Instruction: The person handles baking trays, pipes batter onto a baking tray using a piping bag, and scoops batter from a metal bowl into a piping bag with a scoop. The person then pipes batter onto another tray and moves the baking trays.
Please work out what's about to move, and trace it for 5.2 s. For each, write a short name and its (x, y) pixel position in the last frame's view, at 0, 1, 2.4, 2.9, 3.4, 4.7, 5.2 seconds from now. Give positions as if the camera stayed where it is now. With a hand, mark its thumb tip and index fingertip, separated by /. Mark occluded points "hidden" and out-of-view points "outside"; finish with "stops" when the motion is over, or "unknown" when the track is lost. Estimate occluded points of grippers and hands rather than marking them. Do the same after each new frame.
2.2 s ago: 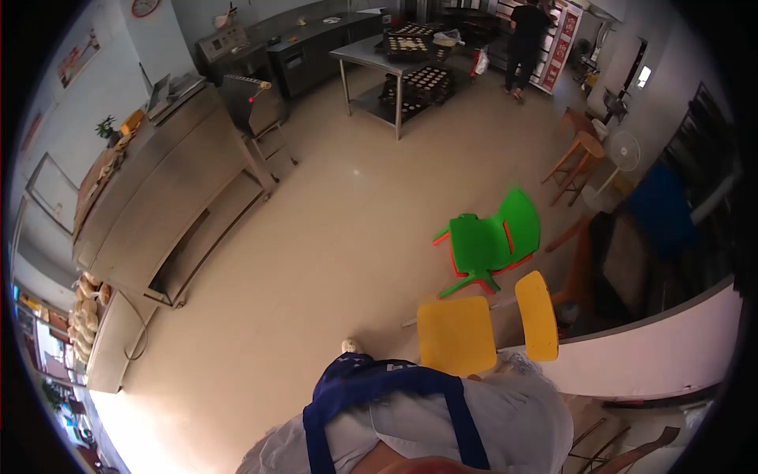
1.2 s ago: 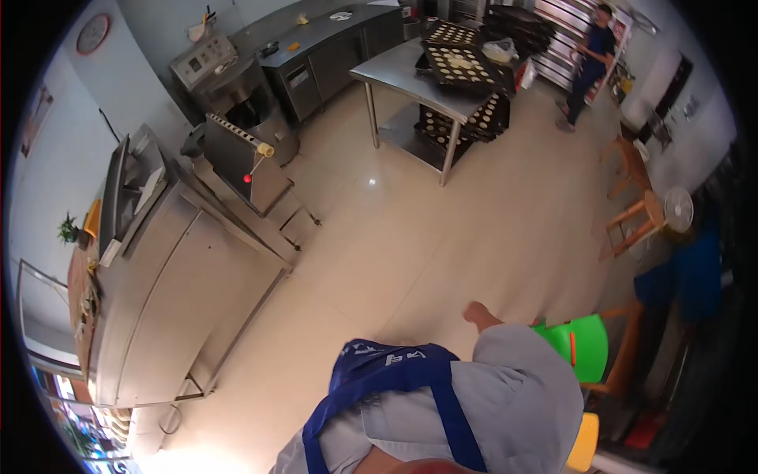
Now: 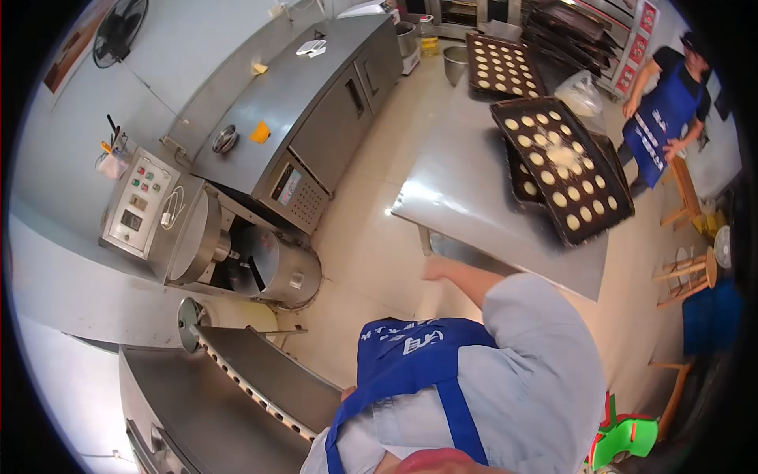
baking tray with piped batter rounds: (502, 66) (502, 66) (501, 63) (488, 87) (476, 86) (484, 77) (480, 80)
left hand: (354, 379)/(356, 380) (331, 157)/(333, 159) (471, 49)/(472, 54) (463, 52)/(465, 58) (441, 46)/(444, 52) (459, 54)/(463, 60) (458, 55)/(462, 62)
right hand: (421, 275)/(431, 273) (398, 125)/(401, 126) (473, 91)/(473, 97) (463, 113)/(456, 120) (482, 107)/(466, 115) (443, 114)/(438, 123) (438, 118)/(430, 127)

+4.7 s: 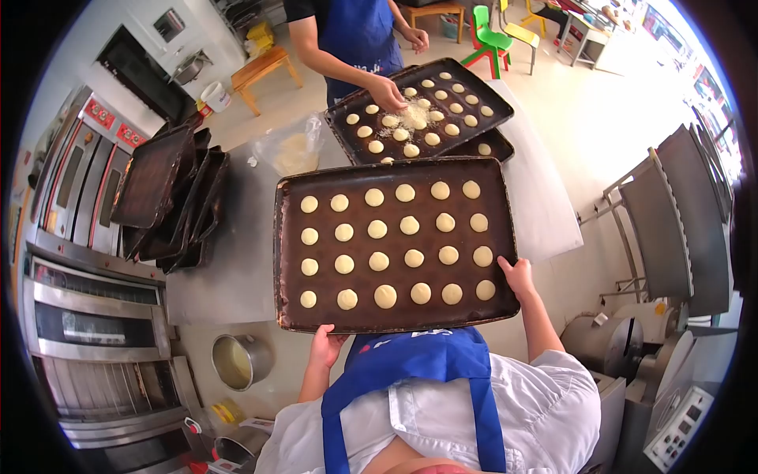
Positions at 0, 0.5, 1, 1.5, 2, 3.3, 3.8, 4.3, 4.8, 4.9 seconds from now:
baking tray with piped batter rounds: (394, 245) (391, 254) (385, 253) (385, 253) (399, 228) (436, 115) stops
stack of dark baking trays: (181, 204) (181, 204) (181, 204) (181, 204) (181, 204) (181, 204) (181, 204) (181, 204) (188, 220) (187, 221)
left hand: (332, 323)/(337, 313) (329, 326)/(334, 316) (325, 328)/(332, 318) (325, 327)/(331, 319) (323, 296)/(330, 286) (376, 412)/(376, 416) (313, 387)/(312, 385) (321, 409)/(324, 407) (268, 438)/(275, 438) (269, 429)/(276, 429)
right hand: (499, 256)/(503, 259) (498, 264)/(503, 271) (491, 257)/(499, 265) (494, 260)/(499, 263) (521, 236)/(507, 241) (504, 148)/(492, 153) (383, 273)/(388, 262) (270, 310)/(275, 309) (208, 261)/(213, 267) (208, 260)/(214, 265)

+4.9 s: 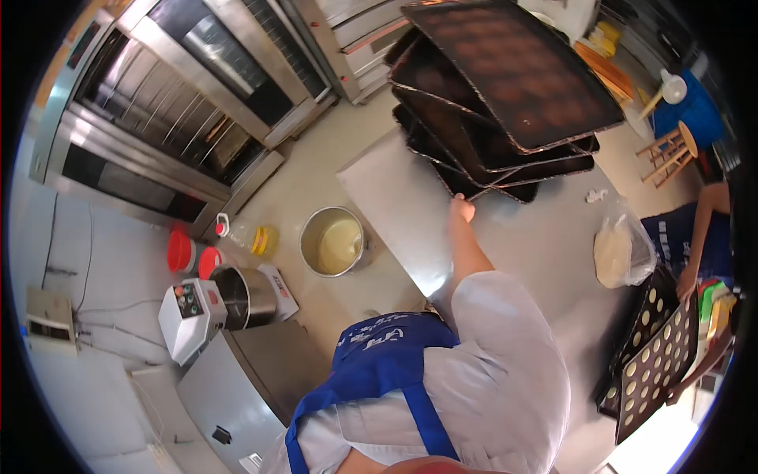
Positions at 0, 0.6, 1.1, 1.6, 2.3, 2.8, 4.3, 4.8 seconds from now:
empty dark baking tray: (515, 71) (515, 71) (533, 78) (536, 79) (631, 251) outside hidden outside
empty dark baking tray: (486, 101) (486, 101) (486, 101) (486, 101) (486, 101) (486, 101) (507, 107) (507, 127)
stack of dark baking trays: (491, 136) (484, 133) (486, 90) (487, 26) stops
left hand: (316, 367)/(318, 367) (353, 160)/(357, 164) (450, 41)/(460, 58) (463, 45)/(470, 52) (555, 161)/(565, 166) (546, 444)/(535, 441) (362, 124)/(381, 132) (402, 99)/(418, 105)
right hand: (460, 189)/(456, 197) (449, 198)/(443, 207) (447, 199)/(441, 206) (482, 227)/(476, 234) (570, 372)/(570, 356) outside (556, 179)/(547, 184) (533, 190)/(531, 212)

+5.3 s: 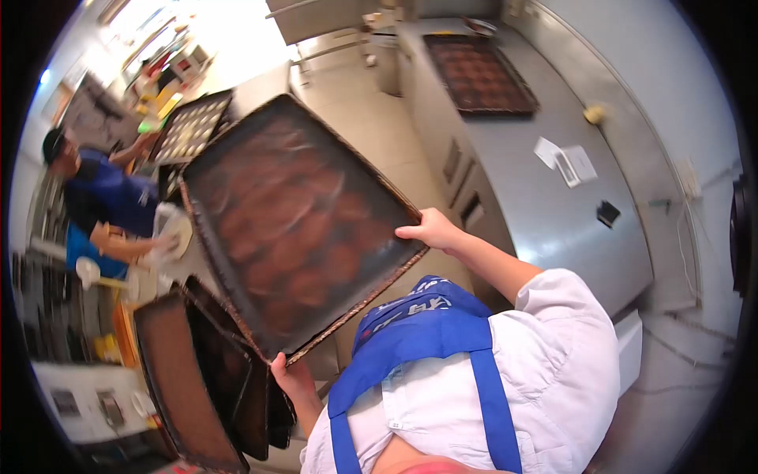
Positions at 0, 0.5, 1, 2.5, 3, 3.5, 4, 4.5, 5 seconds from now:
empty dark baking tray: (296, 225) (483, 215) (522, 215) (538, 135) stops
piping bag of yellow batter: (593, 115) (593, 115) (593, 115) (593, 115) (593, 115) (593, 115) (606, 120) (594, 119) (470, 55)
left hand: (279, 353)/(280, 334) (399, 319)/(399, 301) (460, 304)/(448, 307) (320, 351)/(319, 349) (257, 316)/(249, 314) (334, 191)/(319, 196) (351, 179)/(341, 185) (379, 174)/(369, 179) (470, 51)/(463, 49)
right hand: (399, 229)/(402, 226) (542, 287)/(538, 303) (585, 277)/(583, 288) (390, 295)/(398, 292) (425, 213)/(432, 205) (577, 106)/(577, 109) (592, 110)/(606, 127) (585, 113)/(593, 121) (464, 55)/(475, 52)

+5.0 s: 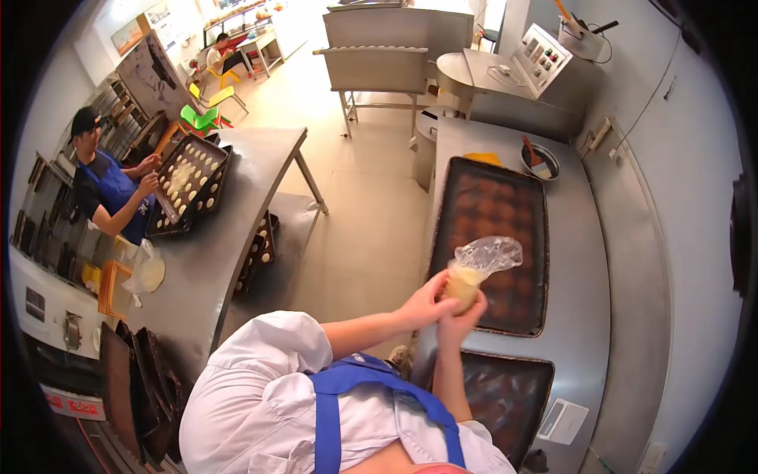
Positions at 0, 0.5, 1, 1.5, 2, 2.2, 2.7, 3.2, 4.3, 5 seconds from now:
piping bag of yellow batter: (464, 284) (298, 290) (396, 390) outside outside outside outside outside outside outside
left hand: (456, 296)/(457, 276) (320, 297)/(331, 286) (397, 397)/(424, 376) outside outside outside outside outside outside outside
right hand: (448, 295)/(471, 285) (316, 299)/(321, 284) (402, 378)/(410, 371) (434, 472)/(468, 463) outside outside outside outside outside outside

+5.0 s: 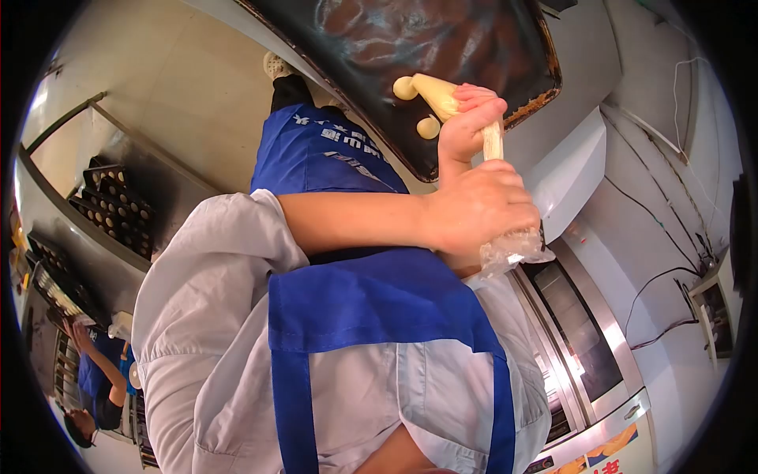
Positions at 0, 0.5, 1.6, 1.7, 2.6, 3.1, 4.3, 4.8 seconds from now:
piping bag of yellow batter: (448, 101) (403, 55) (367, 6) outside outside outside outside outside
left hand: (516, 233)/(523, 225) (513, 180)/(521, 167) (498, 108)/(511, 90) (498, 106)/(511, 88) (531, 77)/(510, 56) (481, 38)/(461, 23) outside outside
right hand: (502, 96)/(467, 103) (451, 31)/(425, 54) outside/(395, 7) outside outside outside outside unknown

